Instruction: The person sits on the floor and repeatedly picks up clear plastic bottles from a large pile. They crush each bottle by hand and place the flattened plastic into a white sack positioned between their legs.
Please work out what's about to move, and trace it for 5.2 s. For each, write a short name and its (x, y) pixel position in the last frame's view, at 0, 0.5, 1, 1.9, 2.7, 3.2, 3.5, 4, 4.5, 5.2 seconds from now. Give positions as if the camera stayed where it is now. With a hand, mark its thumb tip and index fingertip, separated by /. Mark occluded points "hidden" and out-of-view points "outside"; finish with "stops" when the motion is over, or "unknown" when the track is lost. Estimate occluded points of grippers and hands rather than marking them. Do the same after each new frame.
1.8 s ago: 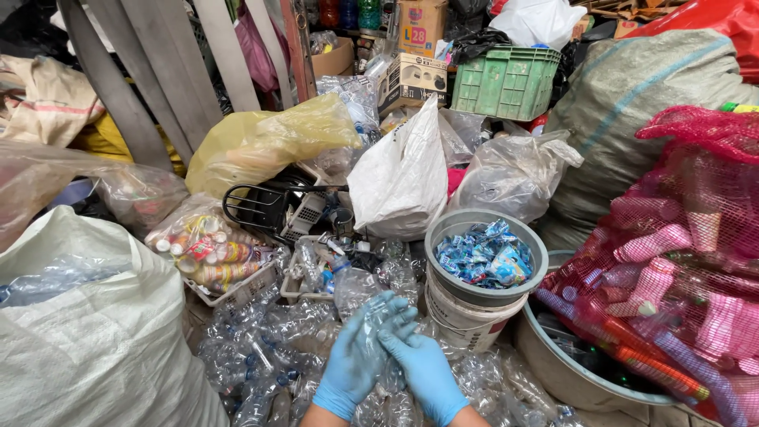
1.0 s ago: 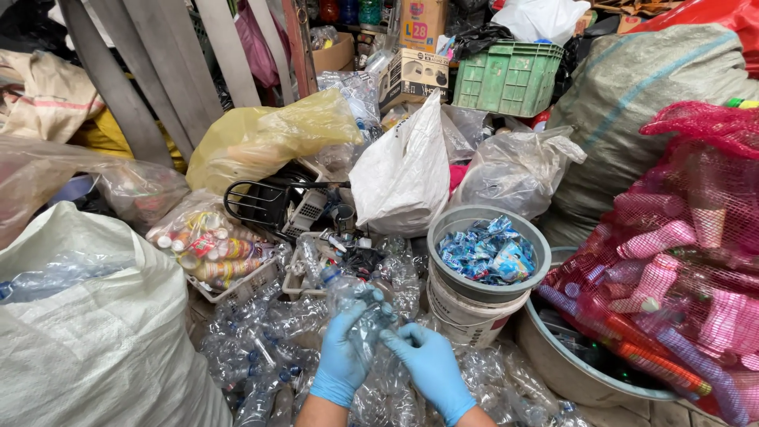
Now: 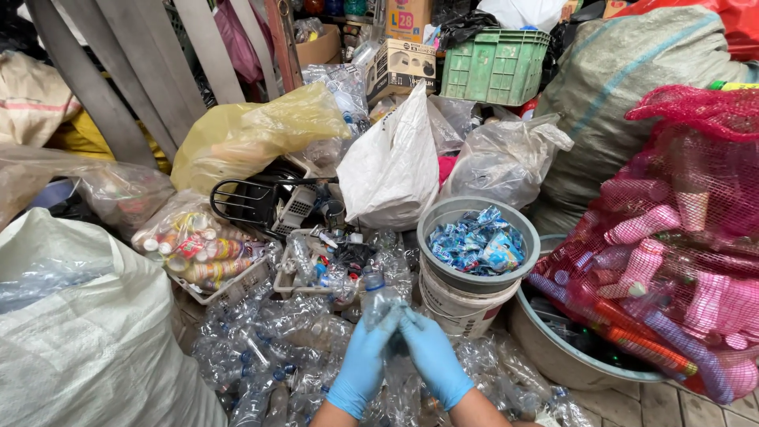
clear plastic bottle: (382, 311) (343, 292) (337, 300) (357, 296) (387, 275) (387, 275) (393, 282) (394, 275) (363, 295) (347, 329)
left hand: (392, 313)/(399, 300) (324, 299)/(371, 277) (337, 288)/(362, 297) (365, 305)/(386, 332) (420, 337)/(413, 313) (412, 322)/(407, 310) (406, 321)/(405, 313) (399, 314)/(403, 325) (375, 300)/(373, 285) (329, 286)/(344, 295)
right hand: (394, 313)/(386, 324) (379, 341)/(392, 357) (391, 326)/(379, 362) (379, 364)/(355, 387) (378, 331)/(382, 342) (373, 330)/(376, 336) (372, 334)/(378, 348) (384, 332)/(392, 357) (361, 351)/(385, 351) (354, 373)/(369, 361)

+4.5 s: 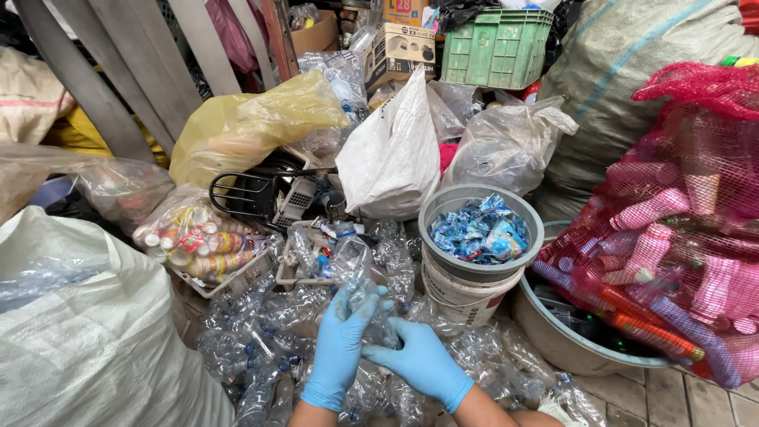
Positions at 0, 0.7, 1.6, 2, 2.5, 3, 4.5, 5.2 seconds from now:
clear plastic bottle: (362, 291) (347, 325) (350, 335) (379, 331) (379, 322) (360, 316) (379, 317) (402, 335)
left hand: (374, 296)/(372, 280) (327, 282)/(343, 291) (312, 271)/(337, 294) (382, 287)/(359, 323) (370, 284)/(380, 301) (322, 276)/(334, 275) (382, 302)/(382, 280) (397, 338)/(409, 304)
right hand: (362, 347)/(386, 346) (355, 369)/(371, 355) (357, 380)/(377, 365) (383, 380)/(384, 378) (382, 363)/(376, 363) (367, 354)/(382, 356) (393, 325)/(408, 343) (425, 299)/(386, 317)

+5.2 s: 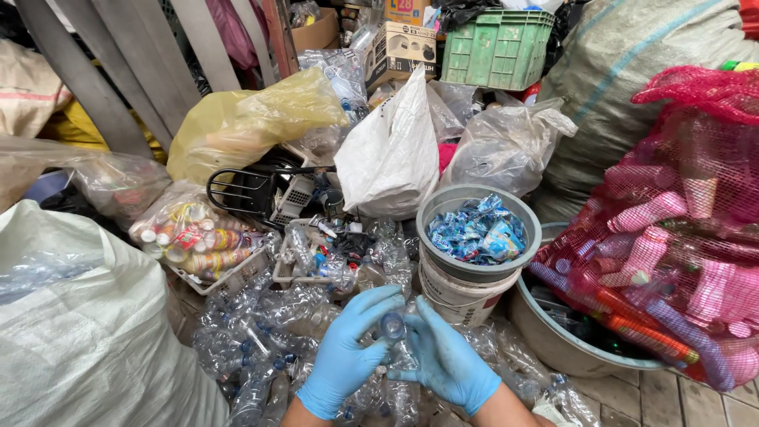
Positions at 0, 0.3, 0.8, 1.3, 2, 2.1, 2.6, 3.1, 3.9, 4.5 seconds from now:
clear plastic bottle: (396, 332) (403, 329) (409, 318) (417, 315) (421, 323) (415, 318) (394, 326) (390, 313) (378, 310) (391, 307)
left hand: (391, 335)/(403, 301) (409, 339)/(408, 289) (420, 348)/(396, 298) (421, 340)/(408, 297) (429, 340)/(418, 297) (426, 334)/(413, 299) (387, 312)/(401, 310) (382, 306)/(393, 298) (369, 300)/(372, 292) (388, 303)/(398, 308)
right hand: (419, 296)/(380, 315) (411, 308)/(393, 304) (420, 298)/(415, 287) (437, 278)/(408, 299) (433, 281)/(419, 290) (426, 282)/(409, 295) (404, 303)/(400, 324) (403, 299)/(392, 314) (378, 310)/(370, 319) (394, 306)/(380, 302)

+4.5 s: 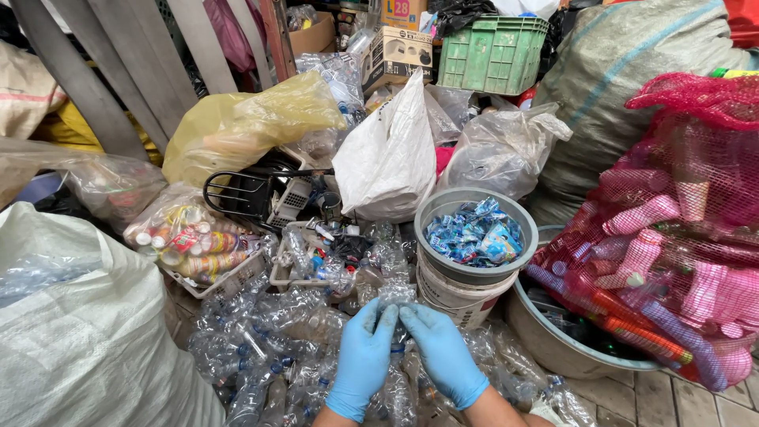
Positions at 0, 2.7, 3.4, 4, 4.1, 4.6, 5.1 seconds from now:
clear plastic bottle: (396, 311) outside hidden hidden hidden hidden hidden
right hand: (399, 310)/(385, 306) outside (468, 339)/(469, 325) (418, 325)/(428, 329) (413, 318)/(423, 324) (394, 342)/(403, 349) (399, 336)/(411, 343)

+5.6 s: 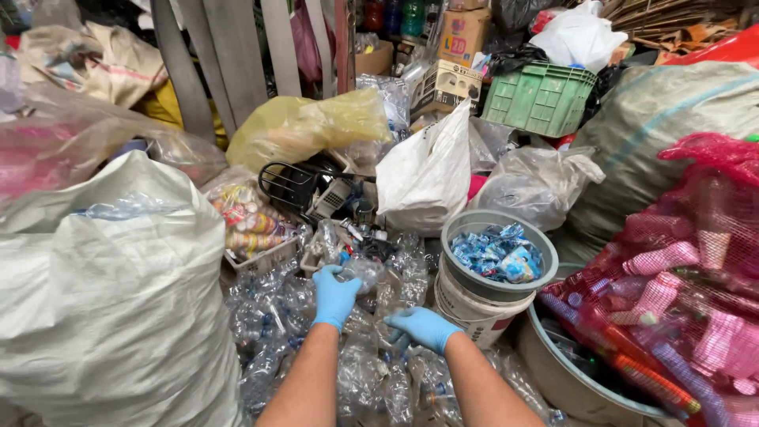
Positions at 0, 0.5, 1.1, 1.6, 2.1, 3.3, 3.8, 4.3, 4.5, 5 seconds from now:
clear plastic bottle: (363, 278) (411, 270) (403, 240) (398, 235) (393, 238) (360, 284) (348, 298) (357, 287) (376, 273) (399, 255)
left hand: (359, 278)/(343, 270) (390, 319)/(380, 307) (388, 270)/(390, 263) (388, 253)/(386, 257) (378, 266)/(380, 261) (354, 239)/(350, 242) (332, 254)/(333, 264) (347, 243)/(350, 258) (373, 243)/(363, 238) (399, 262)/(382, 259)
right hand: (385, 316)/(386, 326) (396, 306)/(392, 307) (409, 265)/(402, 278) (407, 253)/(399, 262) (388, 279)/(384, 277) (383, 295)/(402, 308) (361, 316)/(370, 332) (360, 316)/(375, 312) (378, 293)/(381, 301) (402, 267)/(405, 281)

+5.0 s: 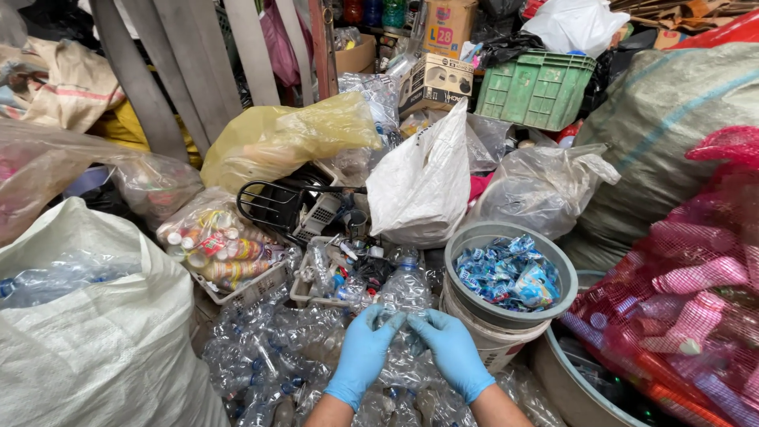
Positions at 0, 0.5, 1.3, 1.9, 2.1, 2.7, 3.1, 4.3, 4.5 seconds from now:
right hand: (408, 316)/(412, 333) (411, 317)/(411, 330) (413, 316)/(423, 335) (414, 316)/(420, 333) (414, 315)/(430, 336) (415, 316)/(435, 336) (416, 316)/(419, 332) (419, 316)/(430, 333) (420, 316)/(422, 327)

